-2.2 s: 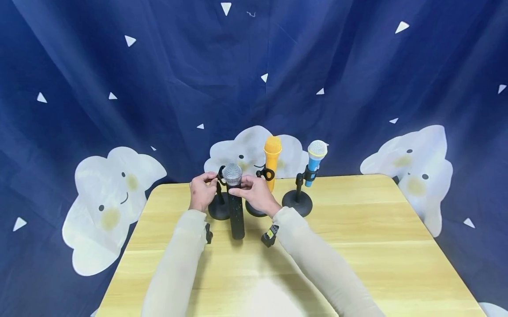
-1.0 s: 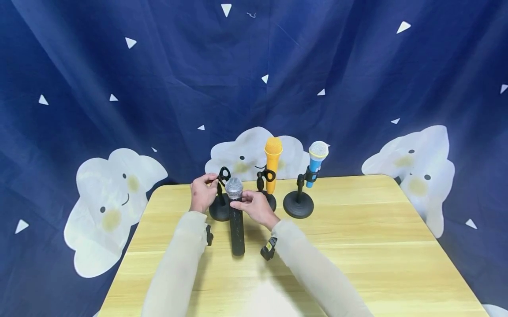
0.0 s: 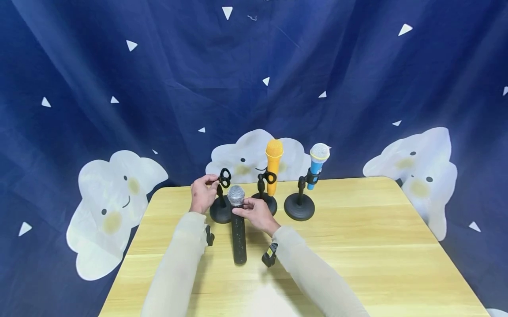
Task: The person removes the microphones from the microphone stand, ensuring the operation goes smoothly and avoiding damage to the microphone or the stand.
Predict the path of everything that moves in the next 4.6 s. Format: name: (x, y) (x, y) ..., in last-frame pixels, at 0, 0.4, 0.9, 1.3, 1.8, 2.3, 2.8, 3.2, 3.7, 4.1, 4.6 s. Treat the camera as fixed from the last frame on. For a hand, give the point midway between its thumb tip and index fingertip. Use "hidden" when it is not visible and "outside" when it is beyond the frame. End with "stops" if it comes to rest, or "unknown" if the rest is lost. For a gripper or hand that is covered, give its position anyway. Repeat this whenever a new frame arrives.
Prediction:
black microphone with silver head: (238, 226) (239, 225) (240, 228) (240, 228) (239, 229) (239, 228) (237, 230) (236, 232) (237, 234) stops
black microphone stand with round base: (221, 196) (223, 192) (225, 187) (226, 184) stops
left hand: (216, 179) (218, 176) (221, 171) (222, 167) (224, 164) (224, 163) (220, 166) (223, 170) (225, 178) (227, 187) (222, 196)
right hand: (233, 208) (235, 206) (236, 209) (236, 210) (235, 210) (235, 210) (234, 211) (233, 213) (234, 217) (234, 219) (235, 221)

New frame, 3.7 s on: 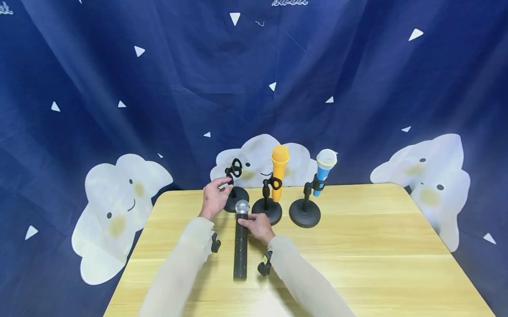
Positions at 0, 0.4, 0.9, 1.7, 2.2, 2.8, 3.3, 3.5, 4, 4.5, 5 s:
black microphone with silver head: (241, 240) (241, 241) (239, 242) (239, 244) (237, 246) (238, 247) (238, 250) (249, 264) stops
left hand: (230, 183) (232, 191) (227, 201) (220, 214) (222, 216) (223, 214) (227, 211) (230, 209) (238, 205) (245, 202) (253, 195)
right hand: (238, 222) (238, 224) (239, 226) (239, 226) (239, 227) (242, 226) (245, 226) (250, 223) (263, 220) (271, 214) (280, 205)

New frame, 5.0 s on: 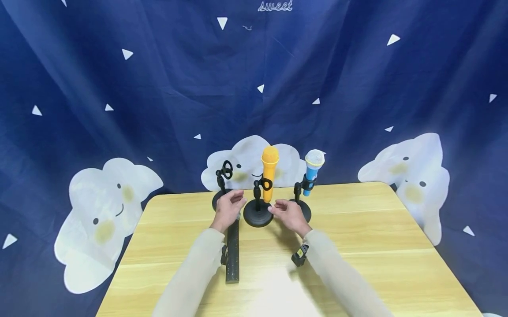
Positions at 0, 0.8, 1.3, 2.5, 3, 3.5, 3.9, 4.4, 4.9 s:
left hand: (244, 196) (256, 183) stops
right hand: (271, 205) (272, 187) (269, 175) (265, 172) stops

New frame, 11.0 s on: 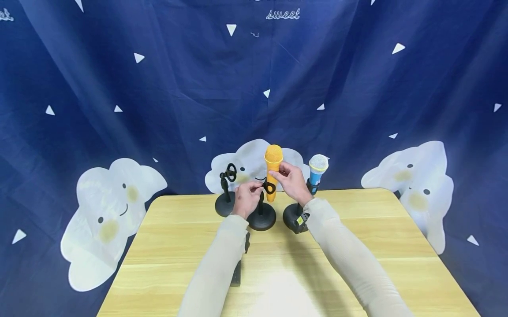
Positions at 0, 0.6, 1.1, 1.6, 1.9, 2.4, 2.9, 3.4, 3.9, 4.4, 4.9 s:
yellow toy microphone: (272, 173) (272, 172) (272, 171) (273, 169) (273, 167) (273, 165) (273, 164) stops
right hand: (269, 170) (268, 169) (269, 167) (269, 166) (269, 164) (269, 163) (270, 161) (270, 160) stops

